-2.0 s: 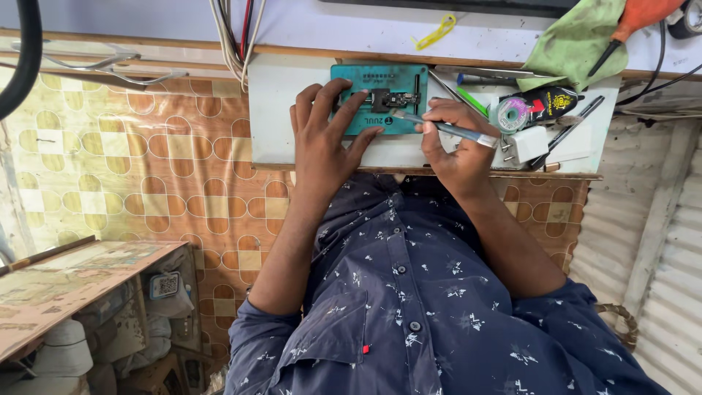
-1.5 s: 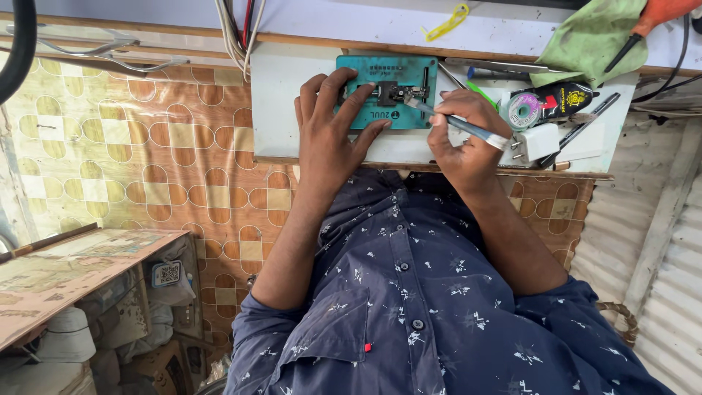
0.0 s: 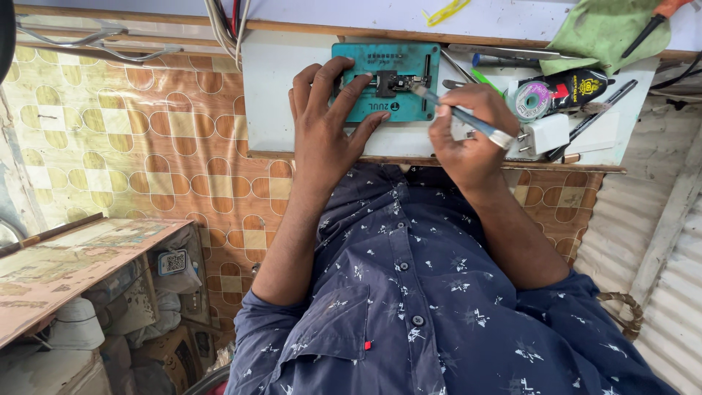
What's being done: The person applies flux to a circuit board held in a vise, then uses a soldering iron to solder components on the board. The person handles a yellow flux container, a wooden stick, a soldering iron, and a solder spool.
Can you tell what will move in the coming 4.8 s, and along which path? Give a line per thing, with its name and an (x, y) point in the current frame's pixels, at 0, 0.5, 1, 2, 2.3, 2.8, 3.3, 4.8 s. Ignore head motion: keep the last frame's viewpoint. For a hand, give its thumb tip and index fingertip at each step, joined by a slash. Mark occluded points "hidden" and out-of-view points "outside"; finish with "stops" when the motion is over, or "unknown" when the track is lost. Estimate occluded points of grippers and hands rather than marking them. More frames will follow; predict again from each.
blue-handled brush: (463, 115) (450, 115) outside (604, 44) stops
small white rag: hidden hidden hidden hidden (533, 140) (451, 96) (444, 92) (459, 91)
left hand: (388, 117)/(368, 78) (390, 115)/(370, 77) (399, 131)/(371, 69) (401, 130)/(381, 83) (409, 131)/(397, 89) (411, 117)/(410, 80) (411, 117)/(409, 78) (410, 119)/(405, 85)
right hand: (437, 102)/(445, 100) (433, 108)/(441, 104) (688, 67)/(694, 42) outside (500, 112)/(501, 105) (455, 102)/(441, 91) (455, 99)/(436, 91) (466, 104)/(446, 93)

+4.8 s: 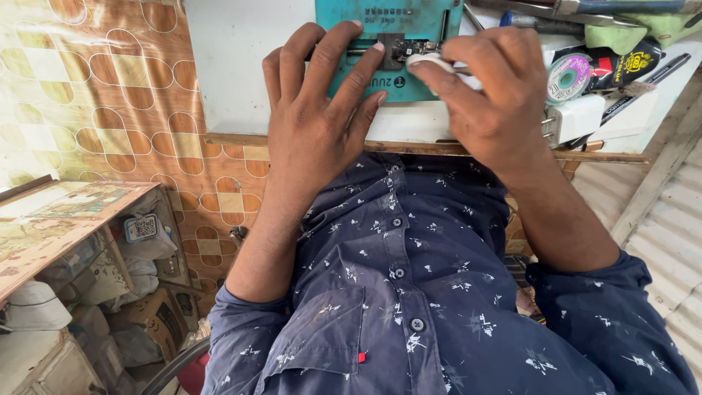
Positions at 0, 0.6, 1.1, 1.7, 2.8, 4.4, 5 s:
small white rag: (437, 66) (445, 68) (463, 74) hidden outside stops
yellow flux jar: hidden hidden hidden hidden hidden outside (374, 184)
yellow jar lid: hidden hidden hidden hidden hidden outside (405, 205)
left hand: (379, 96)/(372, 55) (377, 97)/(370, 56) (374, 96)/(366, 57) (385, 110)/(357, 39) (280, 63)/(277, 24) (471, 53)/outside (351, 127)/(381, 144)
right hand: (445, 80)/(422, 67) (450, 80)/(424, 65) (466, 88)/(452, 71) (674, 44)/(700, 5) (428, 78)/(451, 42) (558, 114)/(636, 13) (388, 252)/(388, 176)

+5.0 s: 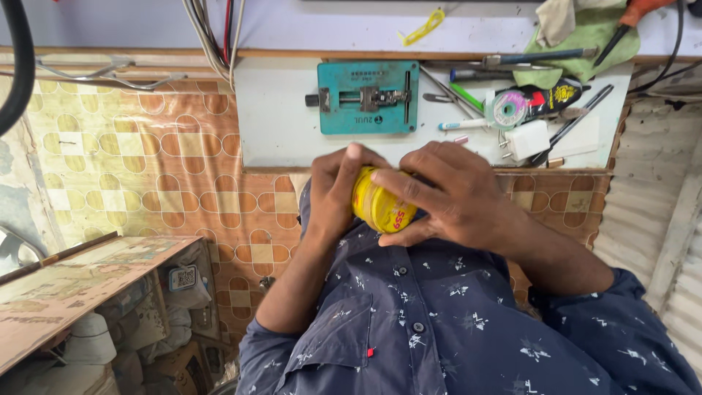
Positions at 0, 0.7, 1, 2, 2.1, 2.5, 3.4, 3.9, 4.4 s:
yellow flux jar: (374, 195) (383, 172) (382, 169) (339, 150) stops
yellow jar lid: (397, 206) (381, 138) (378, 134) (319, 119) stops
thin wooden stick: hidden (392, 169) (392, 169) (406, 104) (405, 104) (410, 103) (415, 108) (413, 107) hidden
left hand: (351, 148)/(379, 166) (355, 129)/(381, 120) (348, 127)/(374, 123) (282, 119)/(316, 110) unknown
right hand: (386, 246)/(374, 174) (407, 180)/(412, 155) (408, 175)/(412, 167) (424, 107)/(434, 104) (424, 107)/(434, 104) (429, 104)/(438, 103) (432, 113)/(444, 112) (434, 112)/(443, 111) (447, 119)/(457, 117)

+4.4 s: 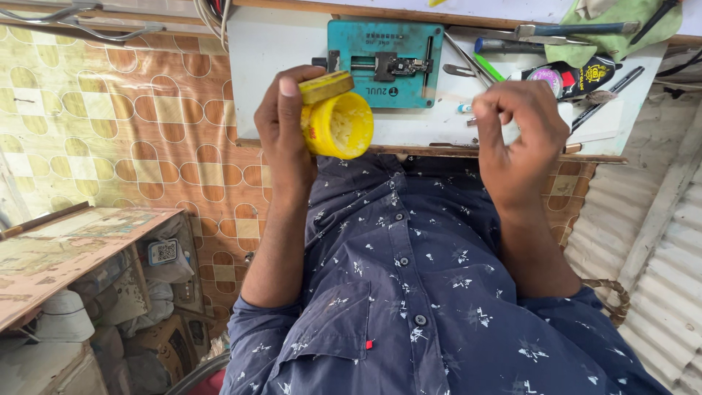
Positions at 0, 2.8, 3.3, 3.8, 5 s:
yellow flux jar: (338, 125) outside outside outside hidden
small solder paste jar with orange and blue label: hidden hidden hidden outside (396, 88)

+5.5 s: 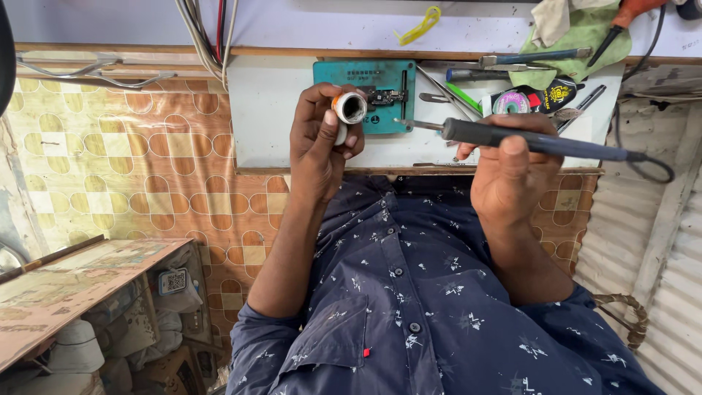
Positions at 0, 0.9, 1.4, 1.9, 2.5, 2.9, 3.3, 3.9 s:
soldering iron: (524, 140) (480, 165) (452, 171) (450, 168) (450, 164) (450, 166) (451, 163) (497, 126)
small white jar cap: (339, 134) (335, 126) (333, 121) stops
left hand: (329, 110)/(337, 93) (340, 107)/(345, 87) (345, 109)/(346, 94) stops
right hand: (512, 145)/(506, 121) (440, 155)/(453, 136) (408, 148)/(425, 134) (406, 145)/(420, 131) (405, 145)/(421, 128) (405, 148)/(422, 133) (407, 146)/(423, 132) (482, 120)/(477, 115)

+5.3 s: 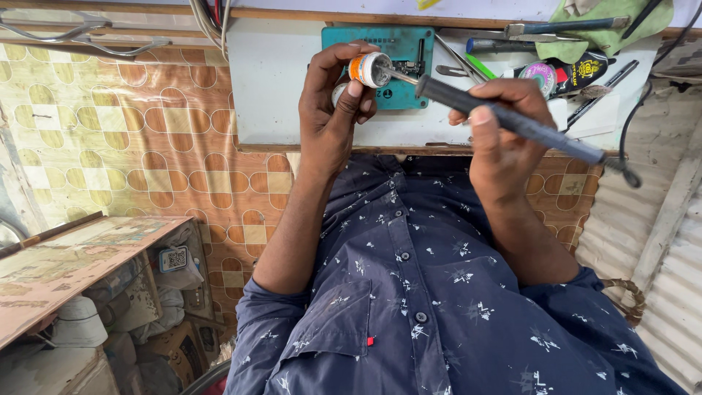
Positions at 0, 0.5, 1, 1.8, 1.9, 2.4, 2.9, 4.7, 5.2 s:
soldering iron: (499, 115) (515, 97) (470, 115) (471, 102) (474, 101) (481, 106) (488, 98) (495, 120) (517, 135)
small solder paste jar with orange and blue label: (371, 69) (372, 69) (371, 73) (391, 106) (394, 108) (398, 116) (400, 106) hidden hidden
small white jar cap: (339, 94) (339, 95) (384, 113) (407, 102) (410, 104) (414, 111) (416, 100) hidden hidden
left hand: (357, 81)/(356, 58) (355, 82)/(360, 54) (342, 91)/(378, 70) (366, 100)/(393, 91) (369, 99)/(395, 100) (370, 96)/(394, 122) (406, 118)/(400, 92) (319, 47)/outside (378, 118)/(354, 33)
right hand: (475, 109)/(478, 93) (508, 93)/(497, 87) (399, 140)/(456, 112) (416, 125)/(461, 91) (418, 126)/(463, 87) (427, 130)/(471, 96) (434, 117)/(473, 84) (471, 120)/(489, 95) (494, 114)/(510, 97)

